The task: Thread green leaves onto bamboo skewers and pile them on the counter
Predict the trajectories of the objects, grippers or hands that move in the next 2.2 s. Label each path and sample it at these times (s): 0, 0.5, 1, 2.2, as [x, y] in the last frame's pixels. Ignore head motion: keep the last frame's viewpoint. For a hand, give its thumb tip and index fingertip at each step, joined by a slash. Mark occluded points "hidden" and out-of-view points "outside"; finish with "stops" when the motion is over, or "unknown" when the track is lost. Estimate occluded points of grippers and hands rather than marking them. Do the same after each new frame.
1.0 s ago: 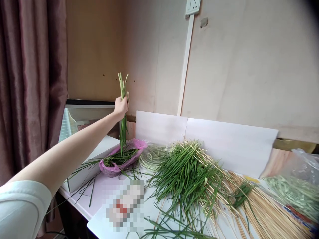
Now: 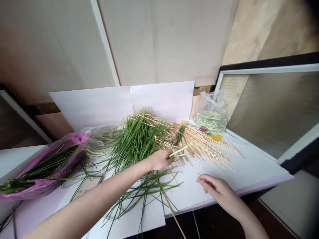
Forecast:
bunch of green chives: [112, 146] [147, 176] [142, 177] [139, 182]
right hand: [200, 181]/[199, 188] [201, 173]/[199, 168] [202, 172]/[199, 167] [201, 162]/[199, 162]

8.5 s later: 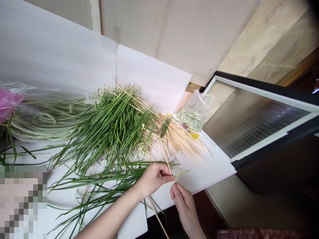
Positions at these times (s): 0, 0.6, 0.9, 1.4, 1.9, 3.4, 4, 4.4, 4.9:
bamboo skewer: [170, 174] [191, 181] [188, 185] [183, 191] [176, 186] [177, 187] [176, 187] [175, 181] [176, 181]
single green chive stalk: [132, 188] [157, 193] [155, 194] [152, 200] [150, 204] [151, 203] [150, 202] [148, 198] [148, 198]
single green chive stalk: hidden hidden hidden [139, 173] [140, 175] [142, 177] [142, 176] [141, 174] [146, 181]
left hand: [180, 179]/[172, 182] [167, 173]/[169, 169] [162, 169]/[162, 169] [162, 154]/[161, 154] [164, 154]/[162, 156] [165, 154]/[160, 163] [166, 155]/[163, 157] [161, 150]/[157, 153] [172, 162]/[165, 165]
right hand: [173, 185]/[175, 201] [192, 186]/[191, 200] [191, 193]/[192, 206] [186, 195]/[194, 216] [185, 201]/[193, 216] [185, 199]/[196, 214] [183, 199]/[193, 213] [187, 195]/[193, 213] [186, 195]/[191, 213]

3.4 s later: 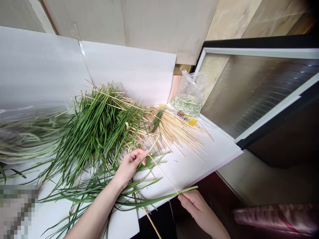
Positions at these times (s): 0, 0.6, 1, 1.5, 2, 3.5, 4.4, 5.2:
bamboo skewer: [170, 182] [169, 182] [167, 176] [167, 177] [166, 179] [181, 177] [173, 178] [172, 177]
single green chive stalk: [143, 203] [141, 202] [139, 199] [138, 200] [135, 202] [146, 195] [145, 205] [144, 206]
single green chive stalk: [125, 181] [124, 180] [121, 179] [128, 186] [136, 194] [148, 191] [144, 203] [143, 203]
left hand: [148, 151]/[146, 162] [149, 153]/[149, 155] [143, 148]/[141, 152] [156, 159]/[151, 163] [175, 183]/[168, 188] [155, 168]/[158, 163] [148, 152]/[147, 152] [144, 151]/[143, 152]
right hand: [178, 194]/[192, 207] [176, 194]/[189, 207] [180, 190]/[187, 207] [178, 190]/[185, 207] [175, 191]/[181, 209] [185, 184]/[191, 201] [184, 189]/[194, 203] [183, 189]/[194, 206]

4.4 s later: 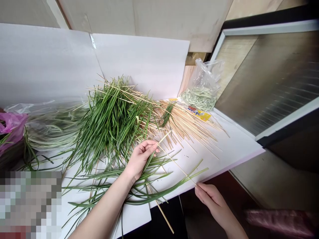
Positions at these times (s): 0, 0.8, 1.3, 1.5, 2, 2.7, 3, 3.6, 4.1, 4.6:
single green chive stalk: [142, 171] [144, 170] [144, 169] [144, 169] [143, 170] [138, 177] [147, 181] [154, 180] [153, 177] [153, 177]
left hand: [159, 145]/[158, 145] [155, 144]/[154, 145] [155, 143]/[154, 144] [155, 143]/[154, 145] [157, 145]/[155, 147] [173, 159]/[169, 163] [181, 171]/[179, 176] [172, 166]/[175, 163] [166, 157]/[164, 157] [161, 146]/[160, 154]

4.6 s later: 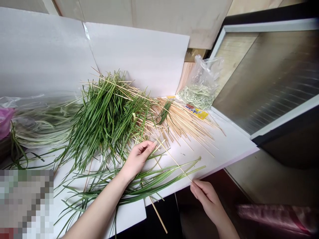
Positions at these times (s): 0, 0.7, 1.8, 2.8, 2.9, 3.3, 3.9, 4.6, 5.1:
thin green chive stalk: [131, 171] [133, 169] [133, 167] [134, 168] [134, 168] [135, 168] [140, 167] [139, 168] [138, 169]
left hand: [157, 144]/[157, 152] [152, 140]/[156, 143] [151, 140]/[152, 135] [153, 143]/[154, 138] [153, 142]/[154, 138] [153, 143]/[154, 139] [137, 131]/[155, 138] [132, 130]/[156, 135] [151, 141]/[151, 142]

